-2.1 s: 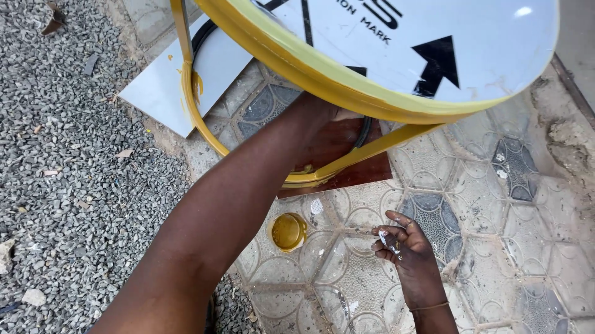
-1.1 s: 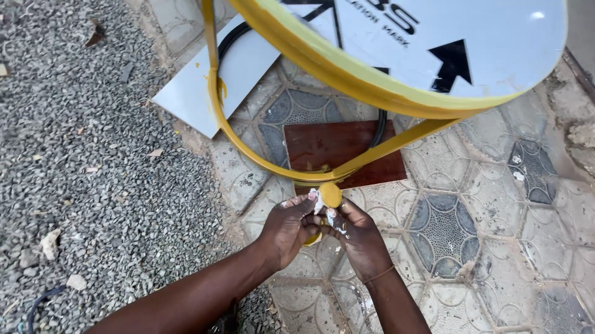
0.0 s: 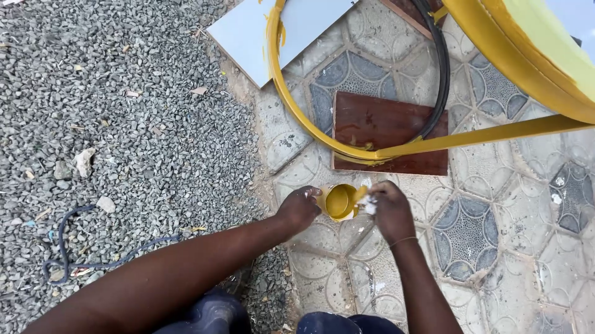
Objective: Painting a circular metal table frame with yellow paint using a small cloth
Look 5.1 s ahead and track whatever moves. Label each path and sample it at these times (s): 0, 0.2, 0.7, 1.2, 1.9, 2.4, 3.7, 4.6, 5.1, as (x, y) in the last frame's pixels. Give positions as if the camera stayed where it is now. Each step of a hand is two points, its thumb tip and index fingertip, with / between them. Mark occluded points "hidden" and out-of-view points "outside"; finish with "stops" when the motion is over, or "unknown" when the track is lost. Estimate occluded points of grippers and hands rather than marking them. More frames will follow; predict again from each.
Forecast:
small yellow paint container: (340, 202) (341, 203) (348, 205) (349, 205) (343, 210) (389, 227) hidden hidden hidden
small paint-soaked white cloth: (364, 199) (367, 223) (357, 229) (358, 231) (359, 237) (404, 311) hidden hidden hidden
left hand: (320, 210)/(320, 194) (326, 213)/(327, 193) (324, 206)/(331, 190) (320, 181)/(318, 174) (348, 187)/(335, 182) (390, 197)/(379, 196) unknown
right hand: (373, 199)/(364, 195) (376, 214)/(367, 217) (355, 220)/(352, 228) (362, 221)/(359, 230) (364, 222)/(358, 234) (400, 274)/(396, 270) unknown

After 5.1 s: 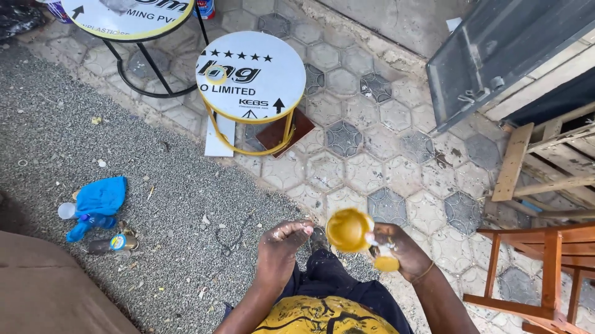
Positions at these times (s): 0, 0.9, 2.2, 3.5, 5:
small yellow paint container: (349, 230) (342, 232) (342, 236) (334, 241) (332, 225)
small paint-soaked white cloth: (386, 261) (377, 262) (379, 263) (374, 269) (367, 260)
left hand: (309, 233)/(313, 226) (299, 228)/(305, 213) (293, 231)/(299, 217) (281, 231)/(297, 218) (279, 223)/(296, 216)
right hand: (368, 236)/(359, 237) (359, 239)/(352, 240) (362, 239)/(356, 245) (355, 240)/(352, 247) (353, 233)/(346, 235)

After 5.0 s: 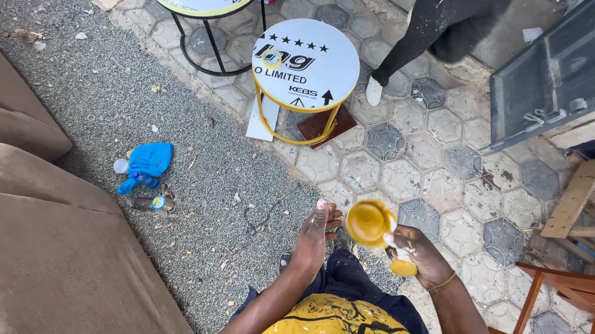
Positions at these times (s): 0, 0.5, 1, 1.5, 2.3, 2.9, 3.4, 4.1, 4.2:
small yellow paint container: (370, 223) (370, 230) (381, 212) (389, 222) (445, 169) (447, 166) (453, 143) (438, 70) (440, 51)
small paint-soaked white cloth: (403, 264) (409, 265) (410, 256) (425, 255) (477, 203) (482, 195) (485, 173) (472, 85) (468, 75)
left hand: (323, 209)/(338, 206) (321, 211)/(335, 206) (330, 208)/(339, 206) (353, 197)/(356, 197) (430, 151)/(423, 154) (446, 141)/(439, 151) (439, 126)/(430, 136) (403, 26)/(414, 46) (404, 14)/(414, 36)
right hand: (393, 235)/(382, 235) (390, 236)/(385, 241) (399, 229)/(389, 230) (411, 223)/(402, 225) (464, 181)/(457, 186) (470, 174)/(464, 183) (474, 150)/(467, 157) (457, 68)/(450, 77) (456, 58)/(458, 67)

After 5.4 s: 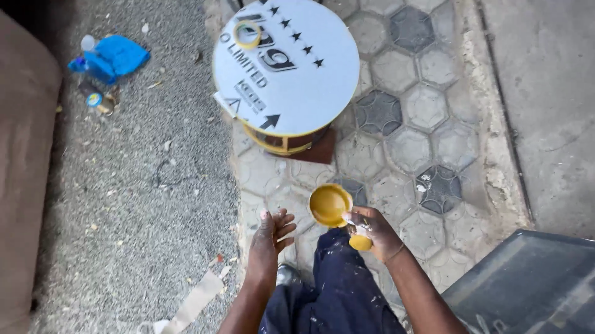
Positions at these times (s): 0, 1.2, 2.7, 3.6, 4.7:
small yellow paint container: (330, 205) (347, 157) (341, 169) stops
small paint-soaked white cloth: (361, 240) (356, 175) (350, 172) (345, 170) (344, 169)
left hand: (264, 216)/(285, 212) (311, 160)/(318, 163) (330, 176)/(327, 174) (322, 172)/(318, 173) (316, 172)/(313, 173)
right hand: (351, 221)/(357, 225) (353, 163)/(353, 166) (350, 173)/(350, 170) (350, 169)/(346, 167) (346, 168)/(343, 170)

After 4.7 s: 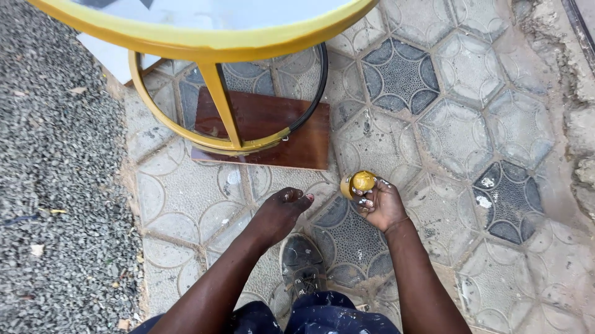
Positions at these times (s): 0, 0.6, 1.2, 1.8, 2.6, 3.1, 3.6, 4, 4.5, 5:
small paint-soaked white cloth: (363, 183) (277, 103) (258, 71) (250, 72) (256, 133) (253, 145) (251, 143) (246, 91) (242, 122) (230, 137)
left hand: (313, 195)/(302, 197) (246, 172)/(247, 177) (240, 176)/(243, 183) (231, 172)/(235, 179) (224, 172)/(227, 181) (217, 174)/(222, 182) (225, 173)/(230, 182) (231, 173)/(235, 179) (217, 168)/(222, 179) (199, 189)/(204, 198)
right hand: (368, 181)/(362, 184) (278, 106)/(277, 95) (247, 79)/(256, 68) (237, 76)/(242, 64) (251, 132)/(250, 123) (253, 142)/(247, 140) (256, 138)/(248, 137) (248, 87)/(245, 77) (240, 128)/(248, 113) (233, 141)/(237, 132)

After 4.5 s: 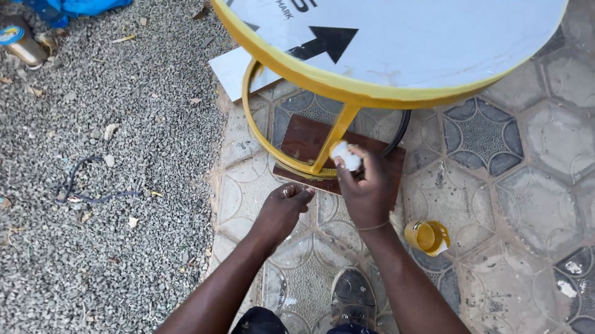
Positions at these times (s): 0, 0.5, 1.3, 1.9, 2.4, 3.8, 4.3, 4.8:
small paint-soaked white cloth: (345, 155) (322, 165) (325, 177) (331, 171) (328, 182) (428, 240) (434, 240) (441, 240)
left hand: (311, 190)/(310, 201) (296, 205)/(295, 214) (269, 208)/(274, 214) (290, 203)/(291, 211) (316, 201)/(314, 210) (394, 234)/(381, 231) stops
right hand: (342, 160)/(352, 149) (324, 169)/(330, 162) (324, 180)/(332, 176) (336, 166)/(333, 168) (324, 183)/(329, 181) (430, 241)/(429, 233) (429, 240)/(423, 232) (443, 240)/(436, 229)

